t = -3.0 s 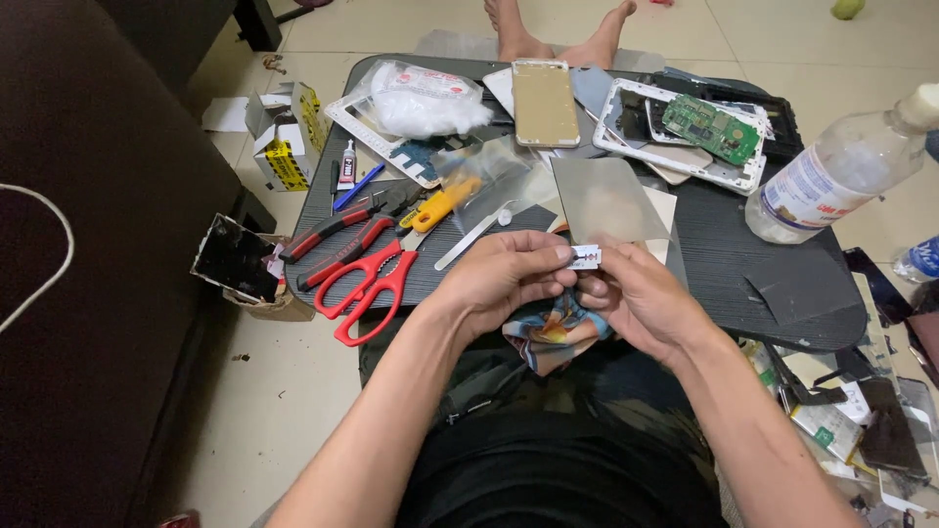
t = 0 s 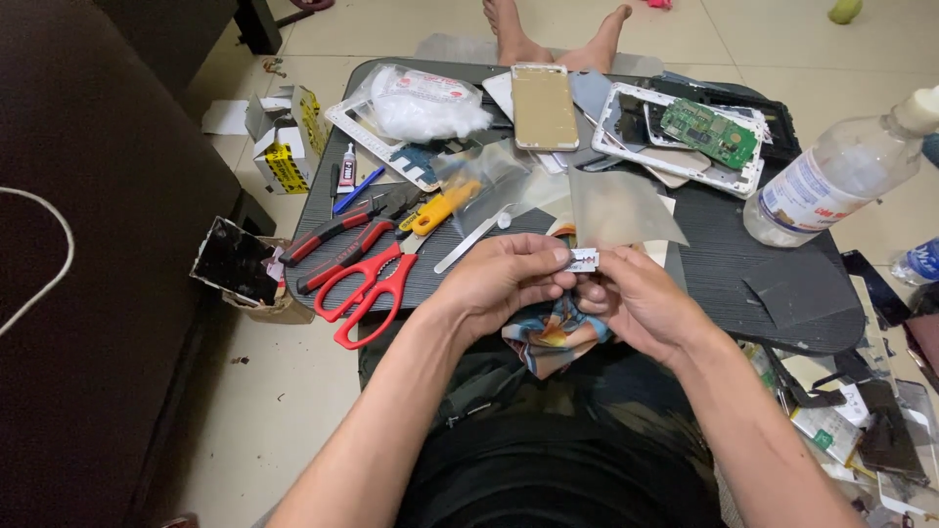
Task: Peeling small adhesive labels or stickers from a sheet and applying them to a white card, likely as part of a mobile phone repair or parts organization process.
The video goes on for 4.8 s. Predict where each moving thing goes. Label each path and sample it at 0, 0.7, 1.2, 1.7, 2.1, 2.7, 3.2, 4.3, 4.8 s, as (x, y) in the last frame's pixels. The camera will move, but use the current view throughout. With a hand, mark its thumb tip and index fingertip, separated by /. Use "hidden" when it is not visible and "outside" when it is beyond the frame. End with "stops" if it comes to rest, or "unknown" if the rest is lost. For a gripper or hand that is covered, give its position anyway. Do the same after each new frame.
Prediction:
double-edge razor blade: (580, 261) (576, 250) (574, 247) (571, 240) (565, 230) (565, 257) hidden hidden hidden
translucent grayish film: (624, 208) (615, 207) (615, 206) (612, 209) (615, 210) (604, 208) (613, 201) (597, 216) (829, 283)
left hand: (562, 254)/(566, 252) (561, 245)/(562, 243) (557, 242)/(557, 236) (554, 236)/(554, 232) (548, 225)/(547, 225) (551, 247)/(550, 239) (534, 214)/(539, 241) (553, 224)/(554, 240) (538, 227)/(552, 248)
right hand: (584, 252)/(575, 269) (584, 254)/(582, 273) (582, 255)/(579, 276) (576, 251)/(574, 275) (576, 258)/(575, 284) (581, 249)/(579, 266) (569, 259)/(568, 276) (571, 245)/(556, 282) (816, 283)/(793, 267)

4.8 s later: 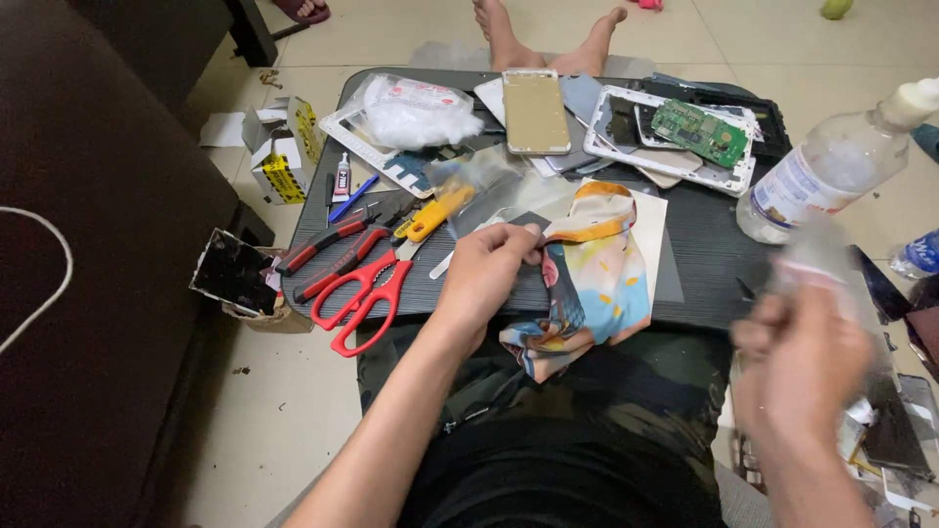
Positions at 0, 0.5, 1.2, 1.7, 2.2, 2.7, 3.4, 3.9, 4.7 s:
colorful patterned cloth: (587, 282) (590, 276) (463, 262) (488, 295) (456, 246) (489, 301) stops
white rectangular card: (647, 242) (647, 242) (647, 242) (647, 242) (616, 249) (550, 200) (606, 222) stops
frosted plastic sheet: (669, 270) (669, 270) (673, 239) (735, 152) (614, 175) stops
left hand: (530, 230)/(544, 251) (577, 295)/(553, 243) (391, 165)/(390, 163) (516, 208)/(496, 165) (565, 284)/(551, 267) (517, 217)/(518, 221) (546, 232)/(541, 222) (517, 212)/(528, 219) (516, 223)/(524, 213)
right hand: (806, 278)/(783, 263) (933, 283)/(919, 266) (596, 273)/(681, 238) (714, 231)/(742, 229) (642, 285)/(678, 286) (615, 264)/(633, 249) (643, 232)/(626, 229) stops

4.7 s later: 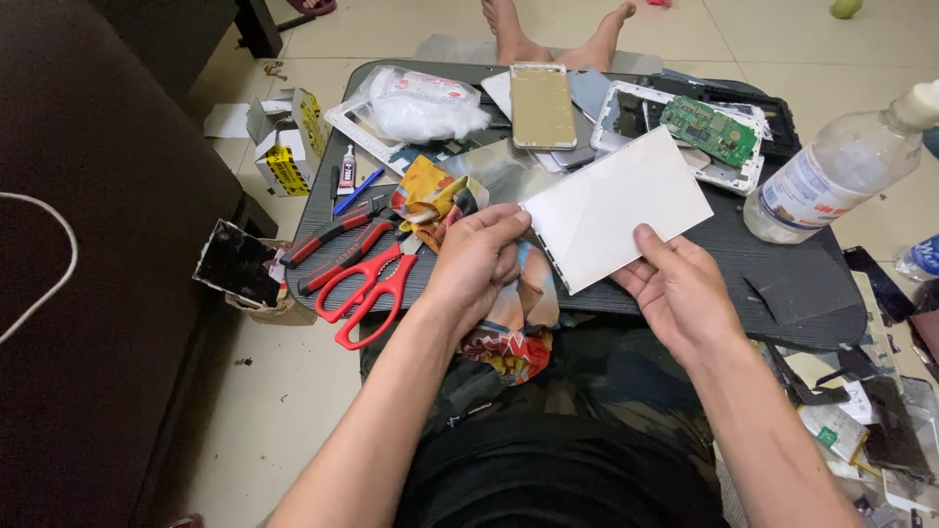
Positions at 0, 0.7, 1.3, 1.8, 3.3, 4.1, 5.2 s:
double-edge razor blade: hidden hidden hidden hidden (553, 263) (629, 164) (702, 168)
colorful patterned cloth: (496, 301) (498, 303) (497, 299) (487, 293) (460, 263) (494, 303) (473, 301)
white rectangular card: (616, 210) (625, 211) (646, 209) (657, 233) (642, 244) stops
left hand: (523, 216)/(531, 207) (549, 239)/(543, 228) (534, 212)/(539, 224) (503, 230)/(512, 202) (565, 231)/(570, 219) (492, 228)/(473, 207) (495, 208)/(491, 211)
right hand: (647, 227)/(634, 227) (654, 230)/(643, 227) (674, 230)/(663, 226) (664, 261)/(653, 290) (559, 278)/(561, 270) (650, 174)/(649, 173) (718, 176)/(717, 177)

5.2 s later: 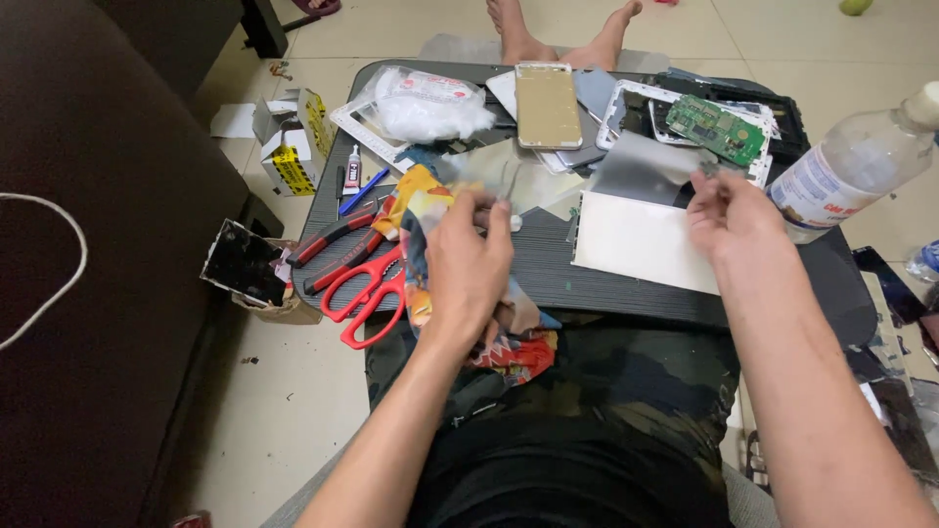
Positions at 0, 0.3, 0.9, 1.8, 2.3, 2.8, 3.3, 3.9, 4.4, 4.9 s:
colorful patterned cloth: (477, 301) (471, 307) (474, 313) (424, 270) (430, 267) (435, 266) (431, 264) (431, 265) (465, 311) (467, 315)
metal tweezers: (502, 188) (477, 190) (463, 223) (511, 245) (535, 265) (541, 261) (535, 255) (537, 256) (528, 236) (529, 240)
small white cotton ball: (515, 223) (515, 223) (515, 223) (545, 232) (571, 252) (571, 248) (564, 241) (564, 245) (559, 227) (558, 234)
left hand: (500, 208)/(496, 211) (475, 204)/(473, 212) (436, 187)/(443, 185) (518, 249)/(517, 238) (546, 266)/(547, 259) (546, 267)/(544, 262) (543, 258)/(543, 250) (537, 261)/(539, 255) (522, 246)/(527, 240) (524, 250)/(527, 241)
right hand: (723, 176)/(722, 177) (724, 174)/(723, 174) (585, 255)/(599, 226) (601, 248)/(596, 228) (599, 249)/(594, 228) (594, 248)/(593, 230) (594, 247)/(594, 229) (594, 247)/(595, 227) (581, 258)/(598, 248) (576, 263)/(586, 273)

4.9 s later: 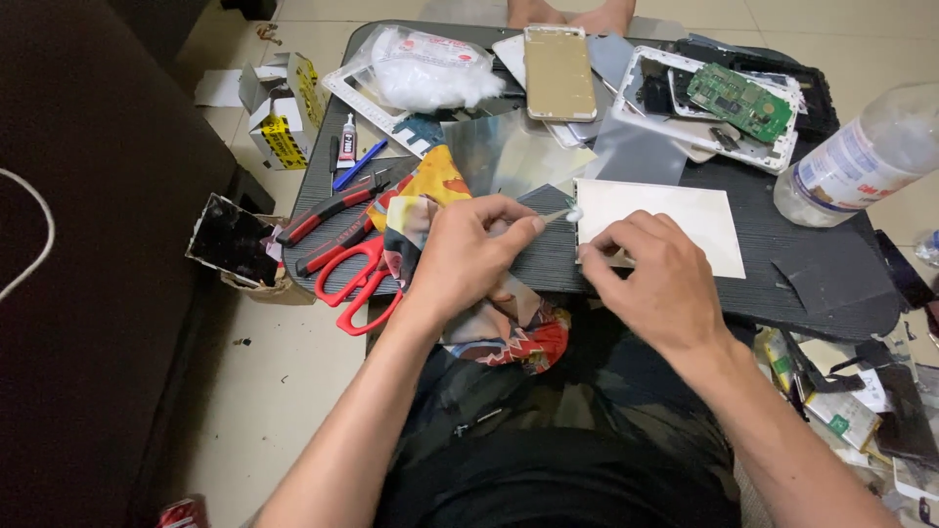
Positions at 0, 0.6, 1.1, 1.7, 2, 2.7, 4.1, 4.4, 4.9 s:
colorful patterned cloth: (472, 301) (471, 294) (486, 293) (489, 287) (488, 286) (491, 291) (488, 296) (485, 295) (482, 284)
metal tweezers: (540, 220) (541, 225) (539, 202) (562, 209) (563, 204) (544, 194) (542, 199) (546, 211) (542, 191)
small white cotton ball: (574, 214) (572, 217) (570, 193) (602, 205) (608, 198) (576, 184) (574, 190) (579, 206) (576, 183)
left hand: (535, 231)/(537, 221) (540, 229)/(536, 224) (541, 209)/(537, 207) (559, 214)/(562, 208) (560, 210)/(563, 202) (546, 200)/(547, 192) (539, 205)/(543, 200) (533, 215)/(540, 211) (538, 197)/(545, 190)
right hand: (589, 245)/(599, 256) (597, 207)/(595, 185) (592, 209)/(592, 187) (590, 211)/(604, 200) (598, 204)/(607, 197) (583, 220)/(610, 176) (577, 226)/(599, 190) stops

